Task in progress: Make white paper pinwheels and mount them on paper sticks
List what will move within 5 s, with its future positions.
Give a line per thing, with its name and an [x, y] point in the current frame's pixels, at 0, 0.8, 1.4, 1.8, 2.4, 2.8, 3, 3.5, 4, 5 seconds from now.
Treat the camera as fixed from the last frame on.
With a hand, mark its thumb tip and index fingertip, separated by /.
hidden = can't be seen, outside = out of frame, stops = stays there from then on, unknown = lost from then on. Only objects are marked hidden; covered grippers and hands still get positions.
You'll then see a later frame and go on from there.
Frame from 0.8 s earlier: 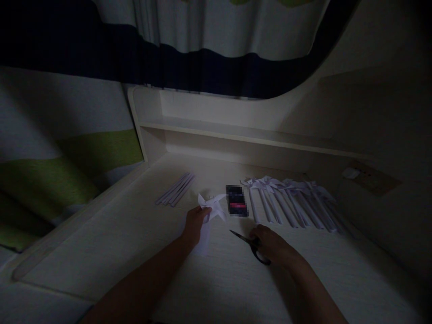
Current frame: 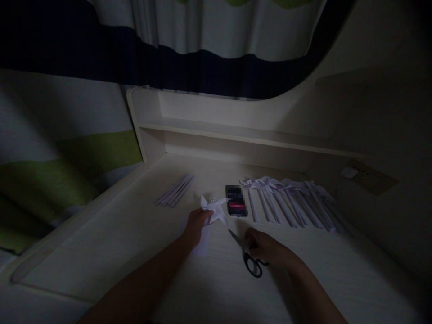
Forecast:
white paper pinwheel: [215, 210] [211, 206] [226, 223] [222, 215] [219, 214] [223, 220] [226, 225] stops
black-handled scissors: [248, 254] [246, 221] [237, 232] [258, 221] [261, 225] [258, 234] [255, 237] [249, 241] [246, 249] [249, 252]
left hand: [214, 212]/[214, 213] [213, 219]/[212, 212] [225, 228]/[228, 226] [222, 227]/[221, 219] [218, 217]/[220, 219] [222, 222]/[222, 225] [226, 225]/[225, 229] [227, 227]/[226, 230] [229, 230]/[230, 229] [227, 233]/[228, 234]
right hand: [254, 254]/[247, 244] [252, 224]/[251, 216] [242, 230]/[242, 217] [256, 221]/[263, 208] [249, 222]/[251, 225] [241, 231]/[241, 232] [239, 232]/[238, 235] [237, 235]/[235, 238] [238, 239]/[234, 241] [237, 240]/[235, 245]

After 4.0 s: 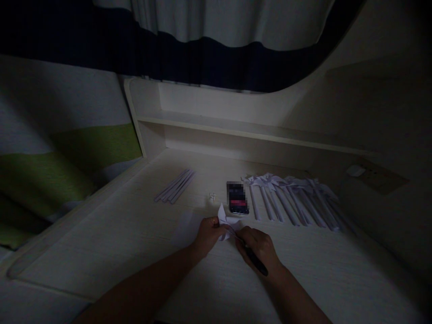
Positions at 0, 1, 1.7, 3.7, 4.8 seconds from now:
black-handled scissors: [247, 248] [251, 251] [260, 238] [259, 245] [257, 241]
left hand: [230, 228]/[231, 227] [228, 231]/[229, 233] [227, 229]/[227, 234] [227, 231]/[227, 235] [227, 232]/[227, 237]
right hand: [239, 238]/[235, 239] [238, 239]/[236, 243] [237, 230]/[239, 242] stops

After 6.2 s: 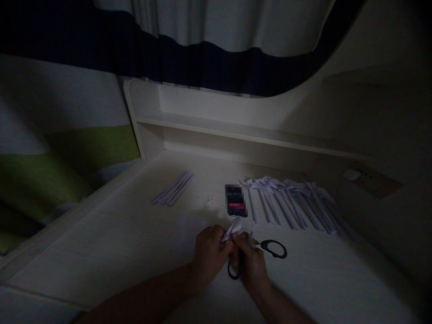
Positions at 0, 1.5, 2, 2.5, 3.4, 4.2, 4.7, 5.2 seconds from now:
black-handled scissors: [254, 248] [257, 262] [255, 269] [255, 265] [255, 273] [252, 269] [263, 252] [260, 251]
right hand: [236, 235]/[238, 251] [235, 239]/[231, 242] [237, 243]/[230, 238] [234, 239]/[233, 246] [235, 244]/[231, 247] [235, 243]/[228, 245] [234, 236]/[236, 246] [235, 233]/[236, 242]

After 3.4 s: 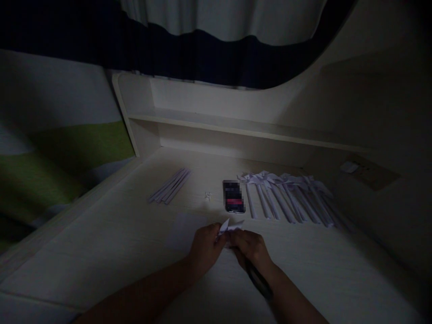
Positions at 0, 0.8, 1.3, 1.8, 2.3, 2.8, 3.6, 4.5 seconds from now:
black-handled scissors: [252, 269] [249, 265] [259, 248] [256, 247] [254, 256] [250, 267] [250, 268] [253, 249]
right hand: [232, 241]/[228, 244] [231, 240]/[225, 242] [231, 233]/[233, 243] [232, 230]/[233, 239] [231, 234]/[228, 238] [234, 243]/[228, 238] [234, 242]/[225, 234] [232, 230]/[232, 246]

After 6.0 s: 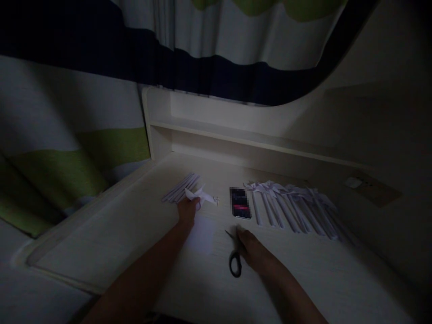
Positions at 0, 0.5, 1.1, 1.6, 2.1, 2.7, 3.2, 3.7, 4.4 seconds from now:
white paper pinwheel: [199, 196] [195, 196] [200, 199] [222, 213] [228, 220] stops
left hand: [201, 198]/[199, 201] [197, 197]/[196, 201] [199, 200]/[200, 202] [221, 215]/[221, 216] [231, 225]/[231, 224] [230, 224]/[230, 226] [230, 222]/[230, 224] stops

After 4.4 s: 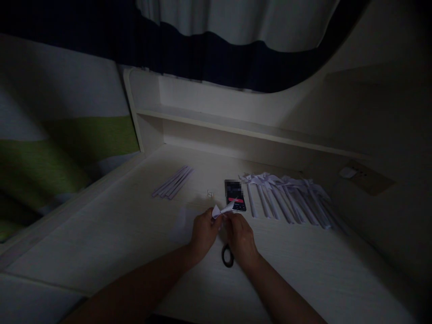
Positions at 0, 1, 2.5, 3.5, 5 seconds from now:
right hand: [228, 222]/[222, 216] [227, 217]/[226, 221] [225, 217]/[227, 224] [228, 221]/[226, 221] [228, 225]/[224, 224]

